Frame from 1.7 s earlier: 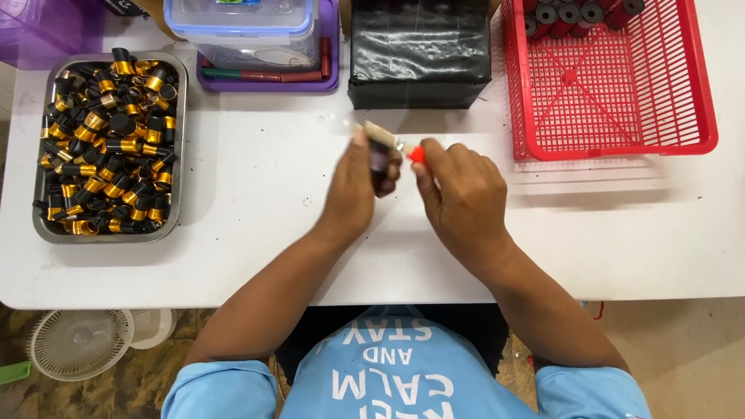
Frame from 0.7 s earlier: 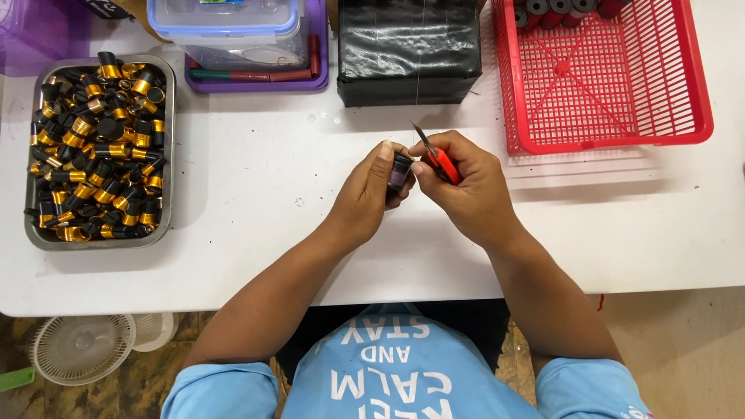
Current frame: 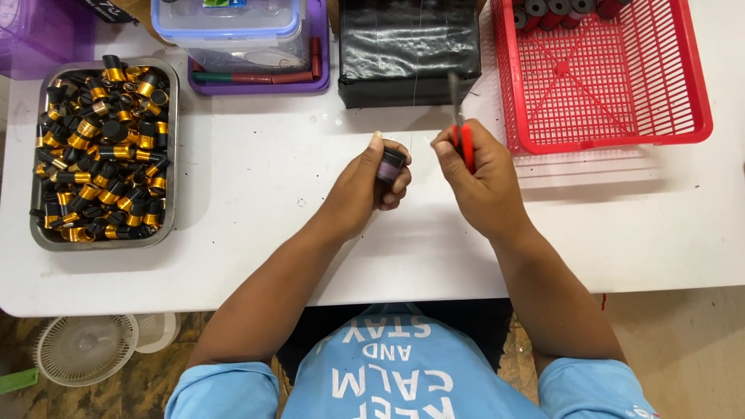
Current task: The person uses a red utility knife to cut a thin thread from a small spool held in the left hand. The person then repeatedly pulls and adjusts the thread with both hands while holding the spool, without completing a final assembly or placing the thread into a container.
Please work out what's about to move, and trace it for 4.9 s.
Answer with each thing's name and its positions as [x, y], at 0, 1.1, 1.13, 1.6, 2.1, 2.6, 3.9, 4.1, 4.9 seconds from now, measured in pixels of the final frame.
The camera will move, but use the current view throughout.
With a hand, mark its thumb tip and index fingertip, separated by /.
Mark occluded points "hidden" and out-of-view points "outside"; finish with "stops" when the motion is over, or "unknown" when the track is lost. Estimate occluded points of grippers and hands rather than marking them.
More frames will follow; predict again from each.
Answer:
small black spool with purple band: [390, 168] [372, 158] [373, 157] [373, 154] [378, 163] [378, 165] [380, 165] stops
red utility knife: [464, 137] [418, 158] [419, 158] [442, 139] [429, 160] [429, 159] [431, 158] [429, 157] [443, 144]
thin thread: hidden hidden hidden [400, 100] [408, 120] [409, 121] [410, 122] [411, 122] [413, 116]
left hand: [372, 135]/[408, 159] [356, 123]/[397, 148] [359, 126]/[398, 150] [358, 126]/[395, 151] [366, 128]/[403, 157] [369, 130]/[403, 159] [367, 132]/[406, 159] [369, 133]/[408, 159] [370, 135]/[411, 163]
right hand: [441, 142]/[433, 148] [420, 165]/[422, 144] [420, 162]/[424, 142] [440, 146]/[437, 125] [414, 164]/[431, 149] [414, 162]/[433, 146] [418, 159]/[430, 142] [416, 158]/[428, 140] [432, 149]/[447, 139]

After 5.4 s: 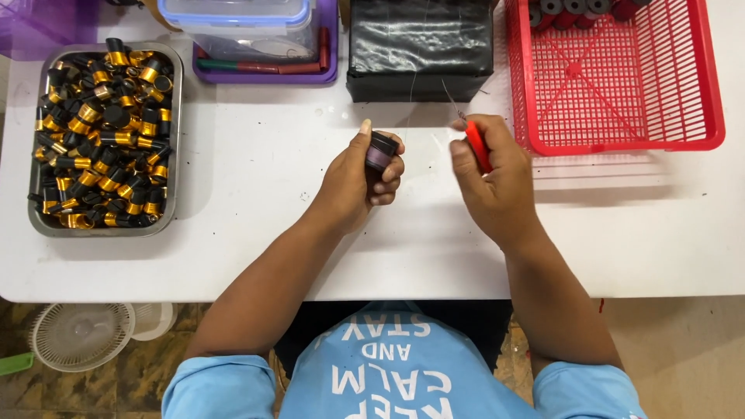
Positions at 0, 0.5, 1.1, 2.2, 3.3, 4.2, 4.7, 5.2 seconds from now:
small black spool with purple band: [380, 154] [400, 172] [406, 177] [381, 144] [467, 116] [448, 140] [418, 174] [480, 120]
red utility knife: [474, 139] [446, 162] [442, 169] [453, 136] [467, 151] stops
thin thread: [407, 114] [420, 122] [422, 123] [401, 107] [422, 146] [415, 143] [362, 125] [404, 162]
left hand: [366, 124]/[403, 151] [386, 141]/[418, 168] [398, 149]/[421, 181] [357, 126]/[390, 129] [419, 157]/[423, 156] [410, 155]/[419, 143] [354, 116]/[349, 103] [403, 171]/[402, 177]
right hand: [459, 143]/[454, 128] [415, 167]/[416, 158] [423, 181]/[422, 178] [467, 155]/[461, 127] [467, 132]/[478, 95] [460, 148]/[455, 121] [421, 190]/[416, 162] [473, 136]/[493, 110]

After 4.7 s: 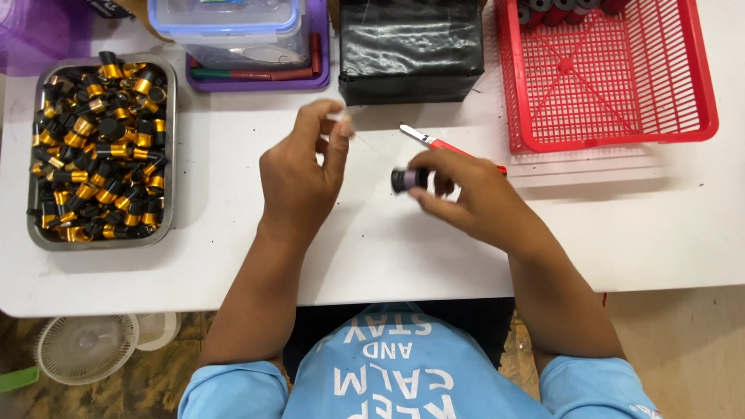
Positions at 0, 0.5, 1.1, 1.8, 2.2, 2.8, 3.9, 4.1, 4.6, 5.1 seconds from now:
small black spool with purple band: [411, 179] [471, 123] [464, 133] [416, 202] [456, 141] [473, 126] [423, 183] [448, 152] [472, 132] [477, 128]
thin thread: [353, 132] [397, 167] [410, 165] [361, 140] [379, 169] [398, 174] [364, 146] [375, 168] [395, 178] [405, 179]
left hand: [344, 123]/[339, 111] [396, 177]/[395, 183] [405, 171]/[406, 170] [352, 135]/[348, 119] [376, 178]/[380, 181] [393, 180]/[393, 182] [359, 150]/[352, 141] [372, 175]/[372, 176] [391, 187]/[390, 186] [400, 190]/[400, 187]
right hand: [415, 195]/[408, 167] [465, 139]/[484, 112] [476, 143]/[472, 125] [423, 219]/[414, 194] [452, 159]/[466, 132] [473, 140]/[487, 121] [431, 205]/[431, 174] [443, 174]/[458, 143] [473, 146]/[489, 118] [476, 148]/[488, 114]

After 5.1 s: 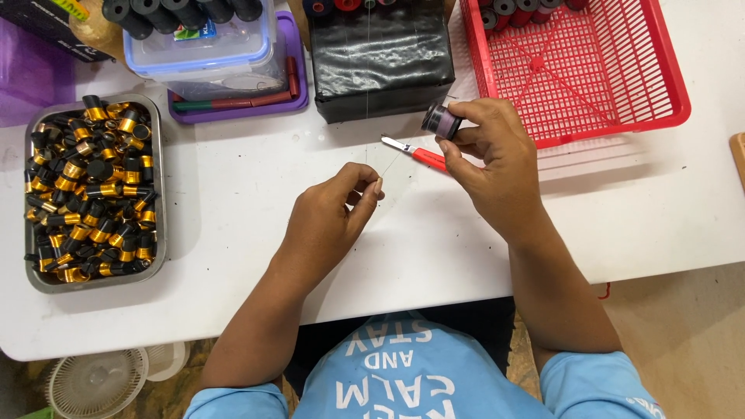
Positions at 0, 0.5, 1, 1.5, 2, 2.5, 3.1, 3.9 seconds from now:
small black spool with purple band: [442, 122] [441, 127] [411, 175] [400, 190] [436, 148] [438, 150] [406, 239] [428, 156]
thin thread: [380, 178] [384, 169] [370, 163] [345, 152] [366, 181] [379, 179] [351, 158] [357, 171]
left hand: [377, 189]/[377, 186] [380, 181]/[382, 165] [365, 176]/[371, 153] [339, 160]/[344, 156] [359, 189]/[364, 189] [373, 188]/[376, 181] [346, 171]/[351, 150] [350, 178]/[353, 174]
right hand: [444, 142]/[450, 108] [449, 138]/[453, 112] [424, 181]/[418, 155] [406, 207]/[401, 179] [435, 167]/[450, 140] [448, 164]/[451, 140] [422, 245]/[407, 220] [429, 173]/[441, 148]

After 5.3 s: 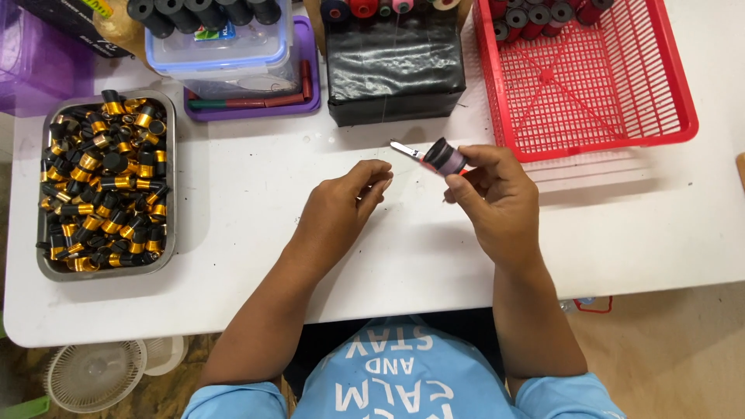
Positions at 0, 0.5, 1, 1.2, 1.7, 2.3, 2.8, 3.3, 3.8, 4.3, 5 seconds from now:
small black spool with purple band: [446, 158] [405, 209] [448, 155] [455, 149] [463, 145] [457, 148] [441, 163] [403, 245] [423, 170] [446, 153] [446, 165]
thin thread: [390, 175] [356, 150] [379, 179] [383, 178] [387, 175] [396, 176] [394, 175] [370, 159] [370, 167] [383, 175] [389, 174]
left hand: [382, 187]/[387, 173] [354, 160]/[343, 124] [374, 188]/[376, 184] [377, 186]/[381, 181] [378, 182]/[381, 177] [387, 191]/[391, 173] [385, 191]/[394, 158] [363, 176]/[370, 141] [365, 175]/[368, 172] [379, 184]/[380, 179] [379, 185]/[386, 161]
right hand: [453, 177]/[464, 152] [413, 227]/[407, 197] [446, 173]/[463, 151] [453, 167]/[471, 146] [465, 162]/[481, 138] [461, 170]/[476, 143] [452, 179]/[457, 154] [417, 253]/[406, 222] [423, 191]/[432, 166] [445, 170]/[462, 147] [460, 178]/[459, 155]

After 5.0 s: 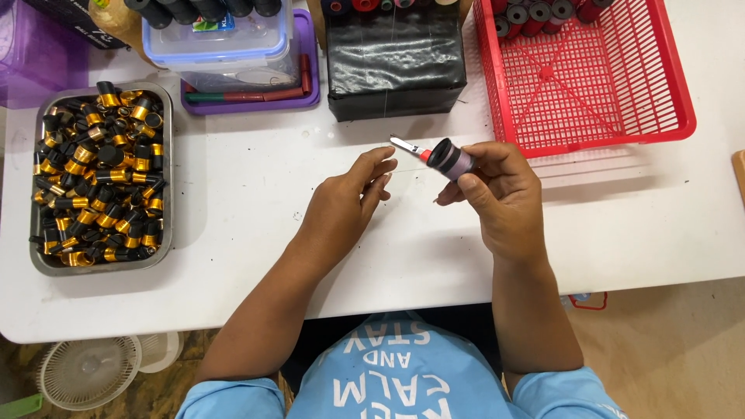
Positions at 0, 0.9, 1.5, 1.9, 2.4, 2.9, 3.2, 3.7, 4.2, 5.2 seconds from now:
small black spool with purple band: [451, 161] [445, 145] [457, 140] [457, 142] [456, 139] [451, 147] [422, 202] [411, 194] [457, 141] [453, 158]
thin thread: [392, 170] [383, 163] [393, 165] [400, 168] [401, 169] [401, 168] [393, 159] [367, 156] [397, 175] [400, 170]
left hand: [382, 181]/[390, 157] [380, 170]/[382, 166] [387, 172]/[389, 161] [394, 176]/[396, 164] [397, 180]/[399, 162] [389, 181]/[398, 156] [382, 177]/[392, 149] [365, 165]/[367, 147] [392, 184]/[393, 175] [394, 185]/[402, 154]
right hand: [465, 174]/[464, 151] [443, 163]/[461, 138] [459, 162]/[478, 135] [468, 160]/[485, 126] [456, 161]/[469, 131] [463, 162]/[465, 138] [436, 214]/[429, 183] [418, 213]/[415, 180] [459, 161]/[477, 134] [466, 173]/[466, 147]

